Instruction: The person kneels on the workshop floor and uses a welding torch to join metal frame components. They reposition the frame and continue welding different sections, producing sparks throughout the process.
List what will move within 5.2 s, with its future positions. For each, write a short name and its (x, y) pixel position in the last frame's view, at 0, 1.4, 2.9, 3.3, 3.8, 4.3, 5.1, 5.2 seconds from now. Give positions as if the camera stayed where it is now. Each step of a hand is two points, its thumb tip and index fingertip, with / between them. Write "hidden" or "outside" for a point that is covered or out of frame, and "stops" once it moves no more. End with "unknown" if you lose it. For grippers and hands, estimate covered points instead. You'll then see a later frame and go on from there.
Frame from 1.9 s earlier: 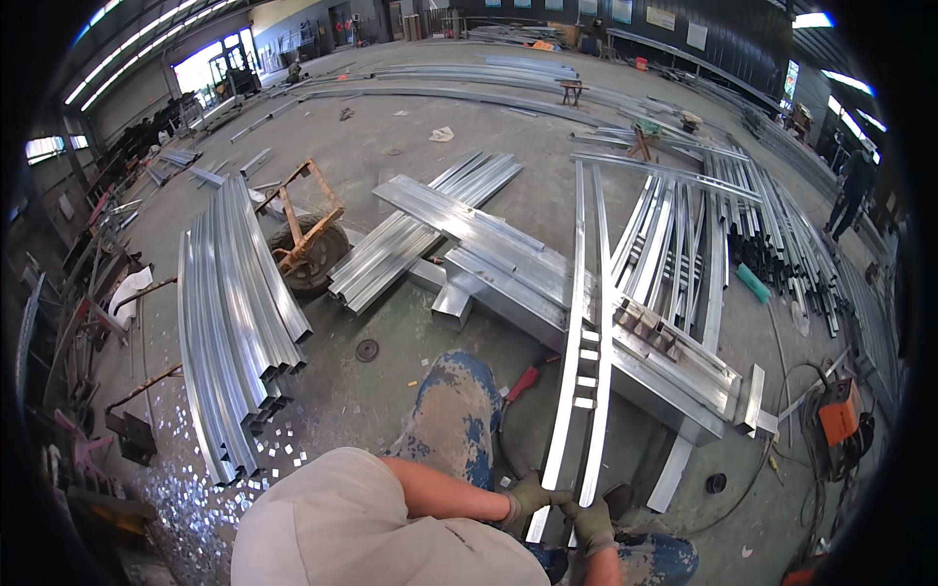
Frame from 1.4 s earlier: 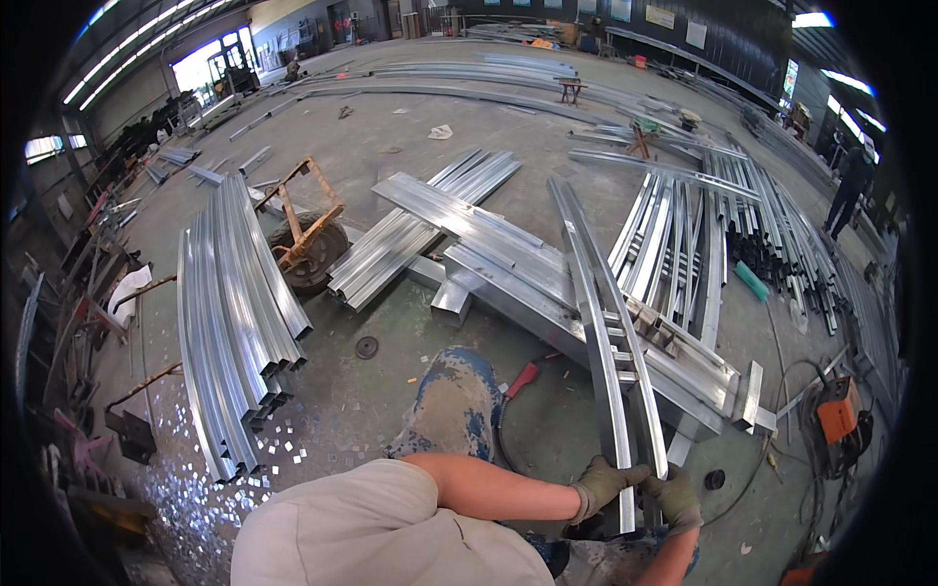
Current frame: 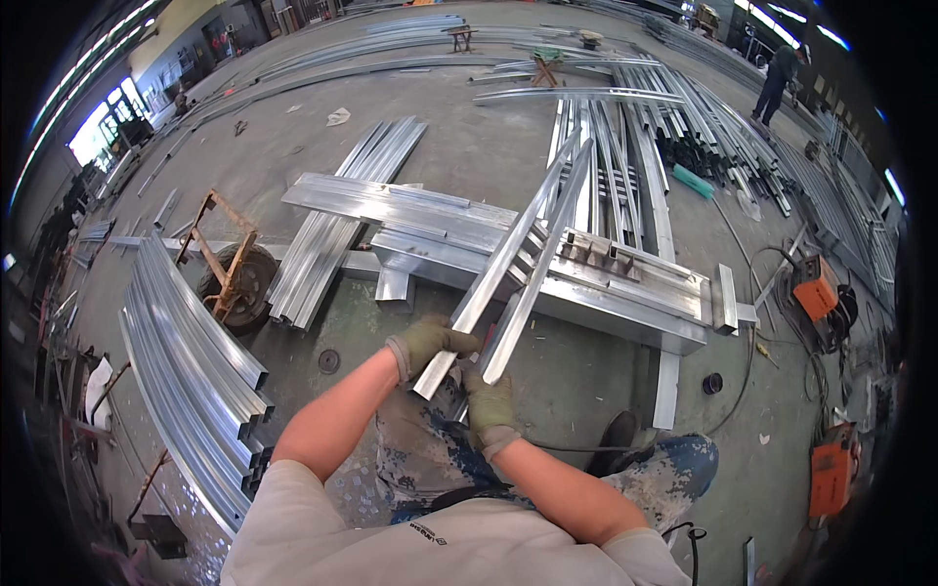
welded ladder-like metal frame: (528, 256) (517, 234) (602, 199) (643, 190) (649, 162) (613, 170) stops
left hand: (474, 343)/(470, 339) (442, 290)/(440, 299) (583, 241)/(582, 252) (637, 235)/(643, 245) (643, 206)/(621, 200) (590, 292)/(584, 279) (528, 324)/(528, 311) (489, 319)/(486, 303)
right hand: (468, 368)/(479, 365) (430, 315)/(468, 320) (587, 277)/(598, 281) (655, 265)/(657, 269) (663, 205)/(661, 208) (647, 283)/(643, 289) (623, 354)/(621, 351) (624, 353)/(622, 350)

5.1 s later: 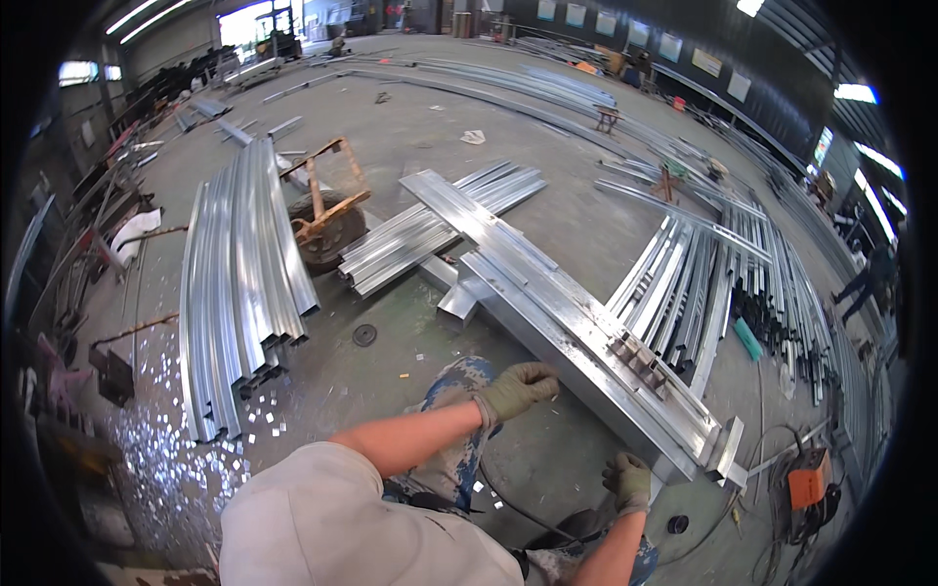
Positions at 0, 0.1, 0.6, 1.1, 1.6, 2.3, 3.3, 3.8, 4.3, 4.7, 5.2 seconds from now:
long galvanized rectangular tube: (289, 231) (289, 231) (289, 231) (275, 224) (268, 216) (303, 215) (369, 278) (400, 301) (503, 388) (563, 379) (595, 350)
left hand: (556, 384)/(560, 375) (528, 364)/(530, 351) (356, 323)/(335, 293) (334, 313)/(314, 286) (309, 293)/(302, 279) (394, 308)/(379, 292) (501, 374)/(511, 382) (460, 361)/(482, 365) (393, 275)/(408, 283) (467, 275)/(485, 280) (543, 265)/(552, 274)
right hand: (617, 453)/(616, 451) (618, 452)/(617, 450) (616, 455)/(617, 457) (614, 457)/(615, 456) (611, 457)/(610, 455) (607, 447)/(605, 446) (561, 398)/(547, 391) (589, 433)/(588, 425) (690, 502)/(686, 491) (687, 487)/(728, 474) (649, 454)/(667, 447)

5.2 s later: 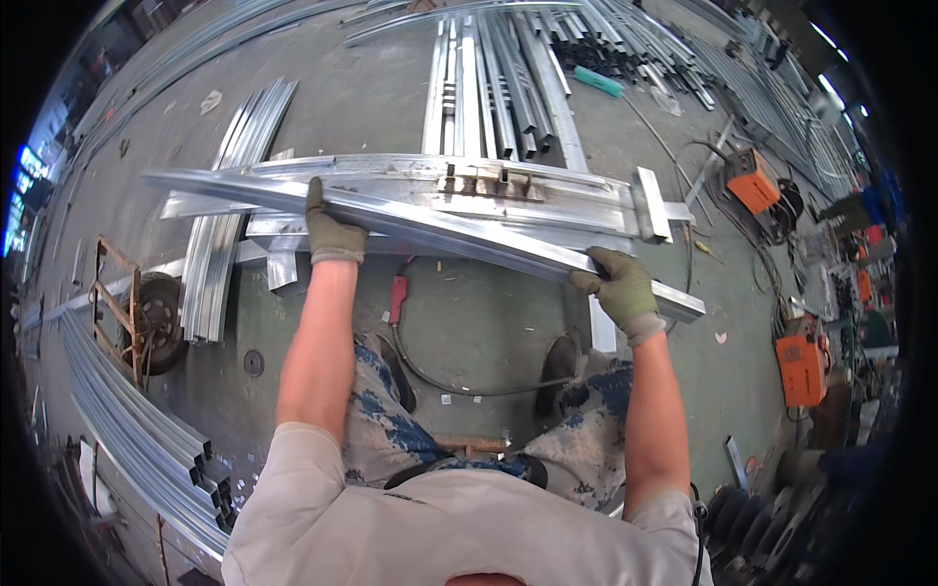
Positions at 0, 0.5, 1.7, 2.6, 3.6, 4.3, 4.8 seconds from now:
long galvanized rectangular tube: (425, 227) (424, 195) (461, 165) (460, 159) (409, 164) (469, 176) (471, 176)
left hand: (316, 177)/(335, 174) (338, 166)/(361, 165) (336, 174)/(337, 171) (436, 166)/(444, 153) (388, 171)/(392, 166) (397, 180)/(401, 165) (403, 188)/(408, 166)
right hand: (576, 280)/(592, 257) (580, 226)/(593, 208) (546, 183)/(560, 175) (560, 202)/(572, 177) (550, 190)/(555, 164) (537, 181)/(548, 176) (542, 181)/(545, 178)

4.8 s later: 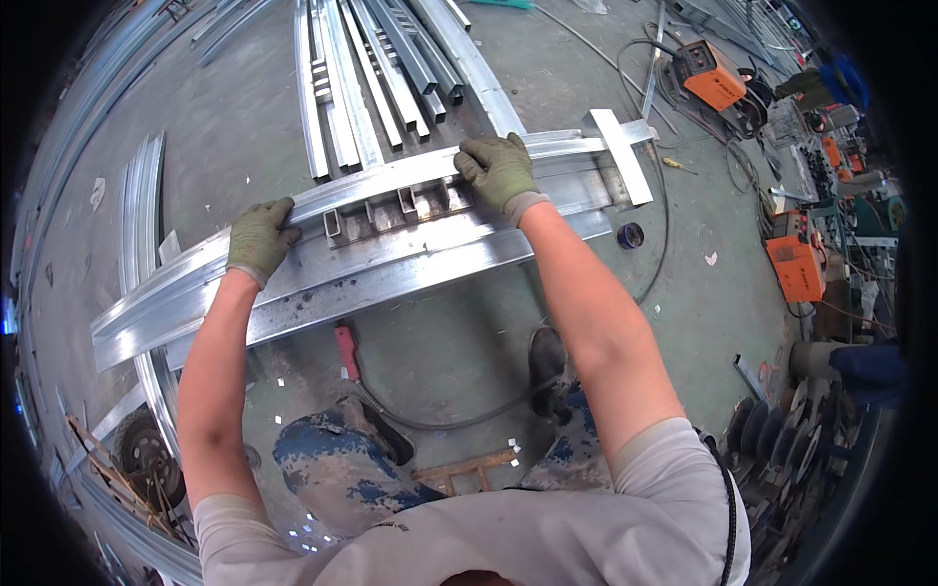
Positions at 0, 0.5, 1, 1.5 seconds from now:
long galvanized rectangular tube: (366, 186) (317, 207) (262, 226) (253, 212)
left hand: (294, 234)/(289, 204) (307, 230)/(299, 205) (319, 219)/(308, 188) (226, 418)/(216, 429)
right hand: (459, 159)/(462, 149) (402, 187)/(416, 159) (407, 182)/(417, 149) (429, 167)/(433, 136)

